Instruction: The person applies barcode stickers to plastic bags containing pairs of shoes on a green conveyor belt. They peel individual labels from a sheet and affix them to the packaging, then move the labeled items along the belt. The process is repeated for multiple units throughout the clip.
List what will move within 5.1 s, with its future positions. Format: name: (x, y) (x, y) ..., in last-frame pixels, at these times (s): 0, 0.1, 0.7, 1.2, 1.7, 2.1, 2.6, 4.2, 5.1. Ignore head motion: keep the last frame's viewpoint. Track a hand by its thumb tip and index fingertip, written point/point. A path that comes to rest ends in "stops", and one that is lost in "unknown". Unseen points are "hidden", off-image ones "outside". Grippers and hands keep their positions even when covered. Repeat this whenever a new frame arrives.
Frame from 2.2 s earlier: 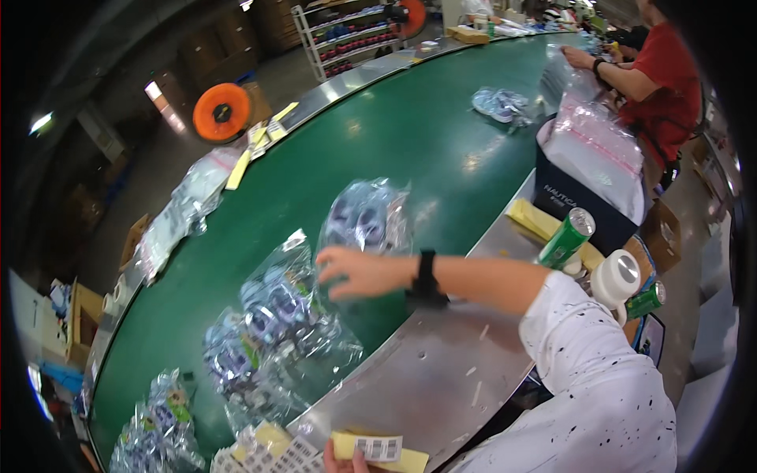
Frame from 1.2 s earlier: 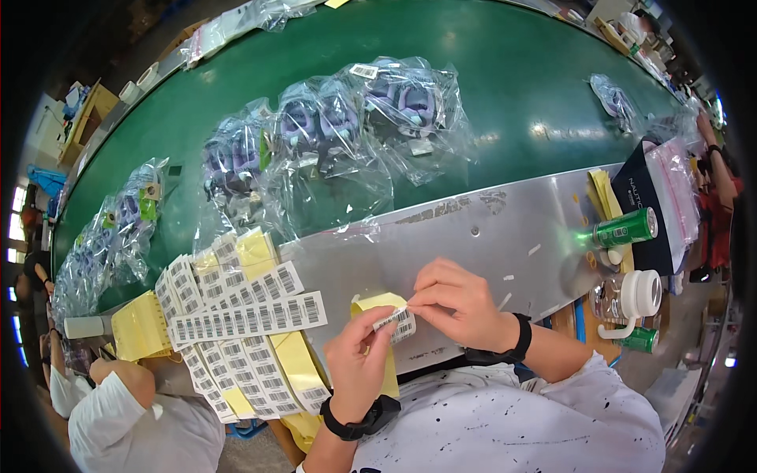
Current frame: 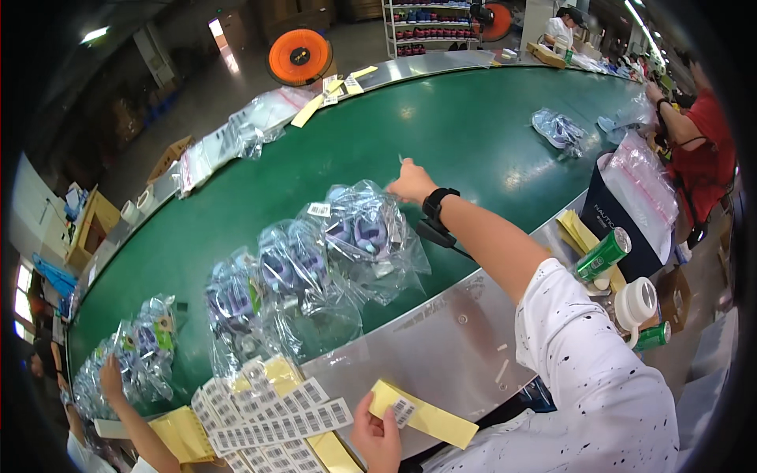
yellow label backing strip: (423, 416) (425, 416) (427, 417) (429, 415) (432, 413) (433, 413) (425, 401) (394, 387) (398, 409)
bagged pair of blue shoes: (364, 233) (358, 234) (354, 239) (354, 239) (348, 240) (340, 247) (312, 237) (277, 249) (277, 249)
white barcode sticker: (401, 158) (390, 151) (394, 170) (387, 190) (380, 194) (380, 199) hidden hidden hidden
white barcode sticker: (402, 412) (404, 412) (407, 411) (412, 410) (415, 409) (417, 408) hidden (428, 401) (395, 432)
left hand: (390, 412)/(371, 395) (391, 413)/(371, 396) (393, 412)/(380, 398) (399, 411)/(386, 398) (400, 410)/(387, 396) (404, 409)/(390, 395) (400, 408)/(385, 396) (411, 405)/(406, 396) (409, 406)/(385, 384)
right hand: (391, 183)/(402, 166) (390, 182)/(395, 158) (400, 163)/(405, 164) (393, 185)/(390, 192) (387, 191)/(385, 190) (403, 198)/(412, 184) (333, 204)/(335, 203) (423, 394)/(427, 390) (438, 381)/(441, 381)

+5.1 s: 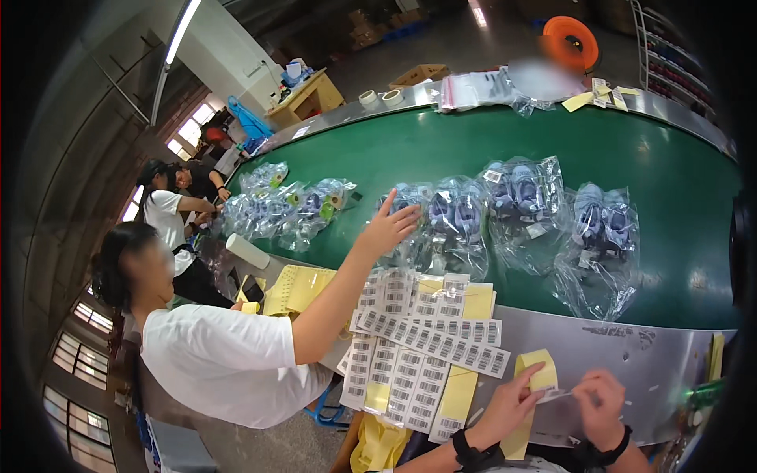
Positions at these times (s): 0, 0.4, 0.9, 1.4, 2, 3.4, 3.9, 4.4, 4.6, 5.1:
yellow label backing strip: (531, 390) (526, 402) (529, 392) (530, 392) (525, 400) (526, 387) (534, 383) (520, 396) (533, 393) (546, 373)
bagged pair of blue shoes: (601, 234) (601, 234) (592, 234) (588, 234) (535, 221) stops
bagged pair of blue shoes: hidden hidden hidden hidden hidden hidden (728, 245) (658, 241) (604, 252) (604, 252)
white barcode sticker: (556, 395) (655, 196) (628, 188) (638, 193) (644, 204) (614, 204) (614, 204) (614, 204) hidden hidden
white barcode sticker: hidden (537, 392) hidden hidden (534, 396) (538, 402) (544, 399) (534, 401) (541, 386) (559, 386)
left hand: (541, 394)/(540, 362) (531, 390)/(528, 367) (534, 395)/(537, 372) (537, 394)/(539, 370) (527, 391)/(528, 373) (533, 395)/(535, 375) (540, 394)/(541, 373) (532, 388)/(533, 371) (534, 374)/(540, 361) (552, 386)/(557, 370)
right hand: (582, 387)/(585, 388) (638, 221)/(645, 207) (627, 211)/(631, 193) (633, 214)/(642, 199) (638, 210)/(637, 212) unknown

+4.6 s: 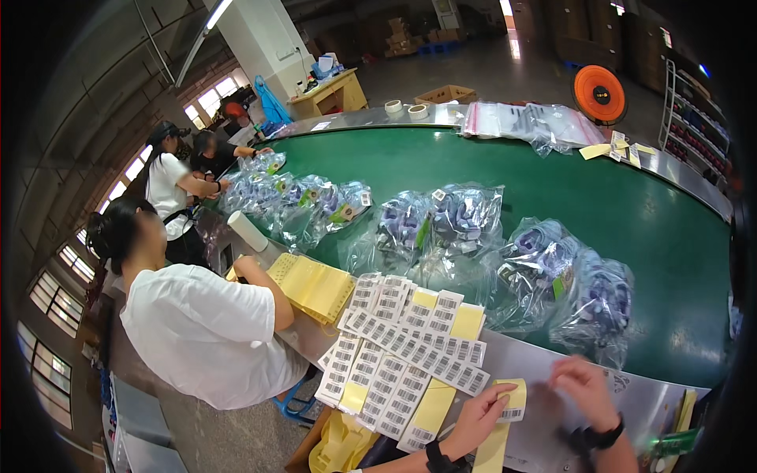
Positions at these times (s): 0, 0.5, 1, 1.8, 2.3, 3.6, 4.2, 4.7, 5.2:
yellow label backing strip: (503, 420) (518, 402) (506, 417) (509, 425) (512, 430) (522, 431) (494, 429) (494, 426) (489, 425)
bagged pair of blue shoes: (597, 303) (597, 303) (597, 303) (597, 303) (597, 303) (597, 303) (597, 303) (575, 285) (573, 286)
white barcode sticker: (511, 414) (525, 418) (533, 407) (531, 411) (524, 407) hidden (626, 261) (628, 261) (625, 283)
left hand: (506, 402)/(514, 391) (522, 415)/(528, 401) (511, 415)/(516, 406) (503, 414)/(506, 408) (501, 406)/(504, 398) (518, 413)/(518, 390) (492, 410)/(491, 383) (491, 412)/(490, 389) (483, 419)/(482, 397)
right hand: (559, 384)/(555, 378) (535, 413)/(532, 414) (536, 413)/(538, 405) (534, 419)/(537, 416) (536, 421)/(540, 413) (544, 422)/(551, 415) (596, 287)/(610, 273) (600, 296)/(617, 274) (620, 291)/(620, 289)

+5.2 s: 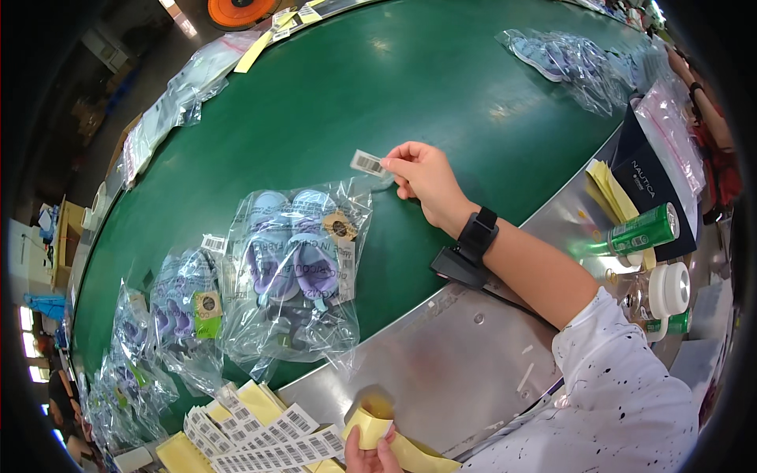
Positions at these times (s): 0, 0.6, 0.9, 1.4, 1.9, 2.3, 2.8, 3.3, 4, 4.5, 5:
yellow label backing strip: (396, 440) (398, 442) (398, 444) (398, 442) (398, 443) (396, 441) (407, 446) (427, 466) hidden hidden hidden
bagged pair of blue shoes: (293, 260) (293, 260) (280, 271) (269, 278) (263, 284) (259, 282) (253, 292) (224, 381) (224, 381) (236, 303) (250, 318)
white barcode sticker: (369, 163) (342, 192) (333, 199) (326, 209) (321, 218) (317, 216) (313, 221) (278, 319) (278, 319) (272, 255) (138, 147)
left hand: (383, 444)/(358, 426) (382, 445)/(358, 428) (377, 441)/(354, 425) (382, 440)/(361, 423) (382, 439)/(361, 423) (382, 440)/(361, 423) (383, 437)/(365, 421) outside outside (232, 310)/(211, 305) (218, 279)/(243, 254)
right hand: (383, 163)/(384, 159) (351, 181)/(352, 185) (343, 188)/(346, 192) (344, 195)/(344, 196) (342, 206)/(331, 190) (334, 205)/(325, 190) (329, 205)/(327, 197) (520, 326)/(513, 316) (517, 338)/(512, 338) (516, 353)/(510, 352) (520, 346)/(513, 345)

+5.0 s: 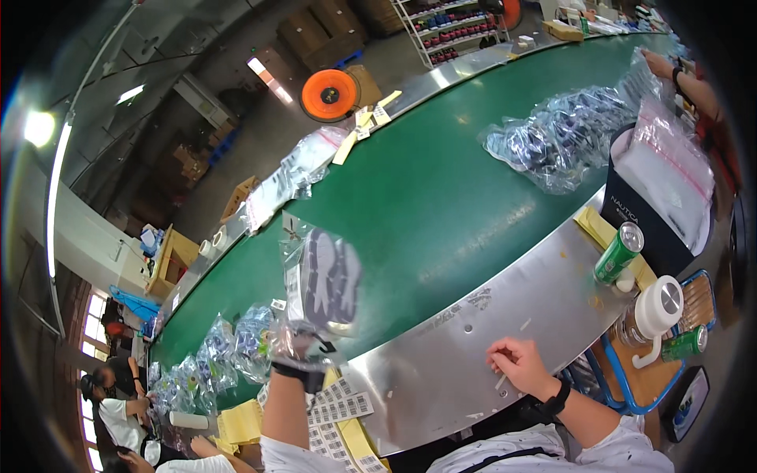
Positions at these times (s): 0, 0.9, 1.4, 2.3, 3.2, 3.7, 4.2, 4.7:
bagged pair of blue shoes: (322, 284) (417, 318) (476, 217) (570, 221) (615, 231) (590, 234) (304, 278) (250, 368)
white barcode sticker: (292, 225) (351, 225) (478, 126) (649, 179) (703, 200) (692, 220) (330, 233) (268, 342)
left hand: (312, 280)/(325, 273) (384, 317)/(395, 307) (441, 245)/(434, 240) (506, 266)/(476, 246) (541, 277)/(495, 247) (536, 285)/(496, 259) (297, 287)/(286, 283) outside
right hand: (497, 354)/(491, 353) (484, 356)/(480, 356) (548, 311)/(545, 274) (664, 409)/(706, 253) unknown

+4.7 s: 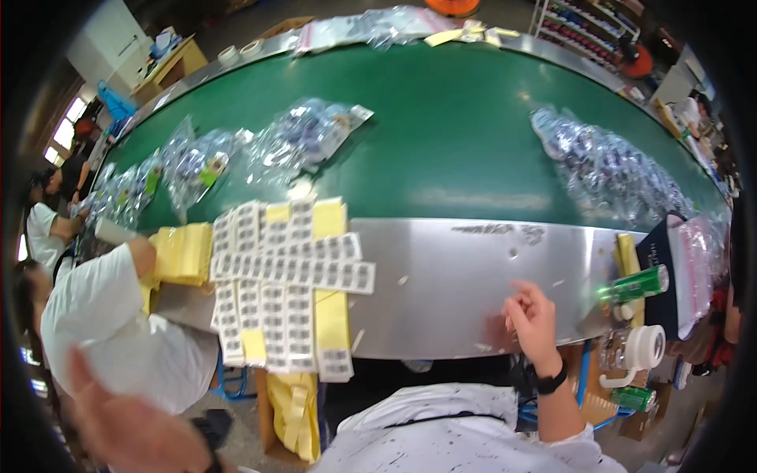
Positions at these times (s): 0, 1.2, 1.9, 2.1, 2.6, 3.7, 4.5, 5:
long strip of barcode labels: (292, 272) (293, 256) (360, 295) (376, 303) (447, 339) hidden (451, 351) (455, 325)
left hand: (149, 380)/(118, 363) (326, 275)/(324, 276) (316, 265)/(307, 265) (298, 270)/(299, 265) (431, 409)/(440, 403) (374, 381)/(370, 368) (383, 408)/(383, 398) (413, 363)/(414, 351)
right hand: (509, 302)/(507, 286) (486, 285)/(483, 277) (480, 287)/(476, 282) (468, 282)/(464, 275) (403, 327)/(390, 326) (394, 376)/(392, 370) (450, 310)/(447, 314) (452, 307)/(454, 314)

